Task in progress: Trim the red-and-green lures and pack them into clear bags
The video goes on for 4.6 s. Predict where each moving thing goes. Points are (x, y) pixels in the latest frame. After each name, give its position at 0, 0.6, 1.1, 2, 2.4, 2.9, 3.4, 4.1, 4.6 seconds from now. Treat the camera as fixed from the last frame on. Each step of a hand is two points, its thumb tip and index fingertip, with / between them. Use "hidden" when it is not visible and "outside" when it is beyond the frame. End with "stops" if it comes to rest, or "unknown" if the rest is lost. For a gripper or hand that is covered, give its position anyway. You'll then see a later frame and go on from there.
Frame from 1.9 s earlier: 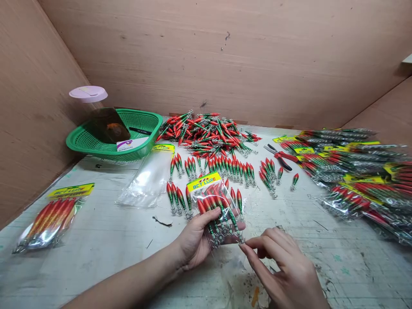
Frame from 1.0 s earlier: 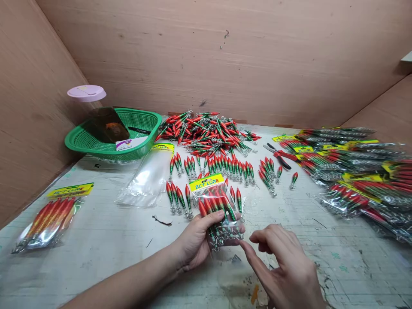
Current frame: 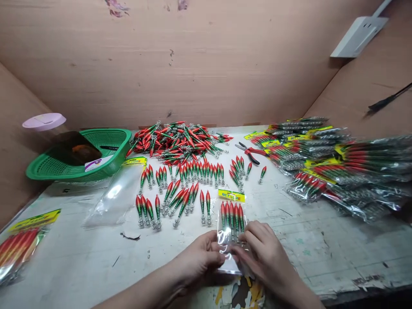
clear lure bag with yellow header: (231, 226) (230, 219) (230, 217) (230, 219) (229, 217) (230, 220) (228, 219) (233, 223) (234, 224)
left hand: (235, 265)/(235, 239) (229, 248)/(233, 241) (228, 243)/(230, 242) (225, 245)/(226, 241) (226, 246)/(226, 244) (226, 245)/(226, 240) (216, 247)/(219, 230) (214, 258)/(226, 263) (216, 265)/(230, 270)
right hand: (237, 240)/(240, 249) (229, 255)/(223, 257) (225, 259)/(225, 269) (229, 258)/(227, 263) (221, 251)/(219, 262) (250, 269)/(251, 280) (274, 256)/(269, 249) (261, 274)/(245, 262) (258, 267)/(250, 263)

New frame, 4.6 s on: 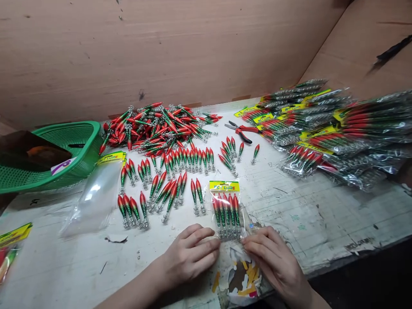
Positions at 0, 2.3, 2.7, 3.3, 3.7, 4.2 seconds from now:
clear lure bag with yellow header: (95, 194) (95, 194) (95, 196) (43, 187) (89, 181) (137, 192)
red-and-green lure: (200, 193) (200, 193) (200, 193) (200, 193) (200, 194) (169, 228)
left hand: (210, 256)/(225, 258) (87, 168)/(83, 169) (98, 183)/(85, 189) (64, 194)/(57, 186) (113, 183)/(116, 179) (148, 185)/(153, 186)
right hand: (253, 252)/(244, 251) (269, 120)/(275, 132) unknown

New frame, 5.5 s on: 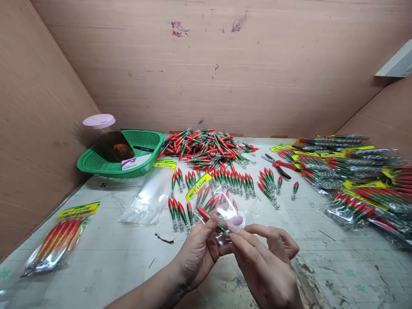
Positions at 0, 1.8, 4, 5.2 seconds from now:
clear lure bag with yellow header: (214, 211) (198, 212) (207, 217) (209, 217)
left hand: (219, 215)/(228, 213) (198, 197)/(208, 194) (205, 203)/(214, 199) (211, 207)/(218, 203)

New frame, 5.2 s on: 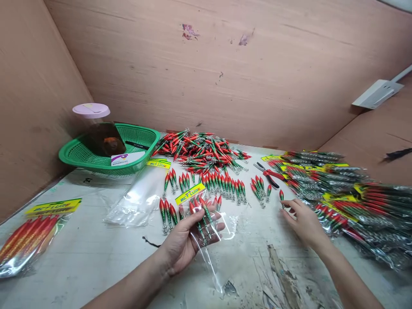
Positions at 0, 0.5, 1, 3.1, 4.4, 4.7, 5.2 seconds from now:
clear lure bag with yellow header: (203, 221) (203, 219) (203, 219) (203, 221) (214, 228) (236, 246) (243, 250)
red-and-green lure: (282, 198) (229, 246) (215, 223) hidden hidden hidden hidden
red-and-green lure: (268, 191) (268, 191) (268, 191) (235, 246) hidden hidden hidden
left hand: (205, 211)/(213, 208) (207, 212)/(212, 208) (208, 213)/(215, 210) (205, 212)/(213, 207) (219, 223)/(224, 222) (253, 254)/(242, 232) (251, 281)/(236, 257)
right hand: (281, 208)/(280, 207) (245, 277)/(231, 265) (238, 248)/(231, 248) (250, 286)/(243, 282) (247, 254)/(238, 251) (265, 273)/(259, 278) (251, 294)/(249, 300)

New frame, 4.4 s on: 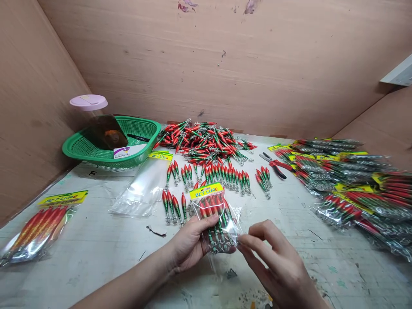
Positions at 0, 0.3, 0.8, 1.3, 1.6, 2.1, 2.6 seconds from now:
clear lure bag with yellow header: (215, 220) (239, 238) (245, 241) (243, 242) (238, 237) (239, 234) (242, 236)
left hand: (220, 215)/(226, 214) (255, 246)/(245, 224) (253, 272)/(239, 248) (245, 270)/(228, 240) (236, 260)/(219, 233) (243, 267)/(252, 236) (236, 287)/(243, 286)
right hand: (250, 246)/(239, 243) (268, 264)/(262, 270) (253, 285)/(251, 290) (269, 283)/(273, 298) (340, 260)/(339, 263) (251, 261)/(246, 260) (281, 306)/(258, 289)

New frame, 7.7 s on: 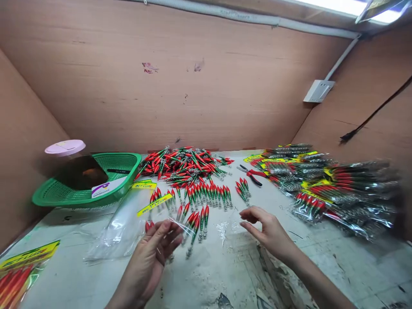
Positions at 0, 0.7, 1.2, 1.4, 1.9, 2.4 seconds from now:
clear lure bag with yellow header: (167, 219) (159, 211) (164, 221) (174, 224) (180, 224) (182, 222)
red-and-green lure: (206, 219) (209, 218) (196, 227) (189, 232) (187, 222) (190, 225)
left hand: (169, 225)/(170, 222) (165, 210)/(169, 208) (170, 212)/(173, 212) (181, 218)/(185, 218) (173, 211)/(189, 207) (176, 214)/(194, 210)
right hand: (236, 228)/(235, 226) (214, 237)/(207, 233) unknown

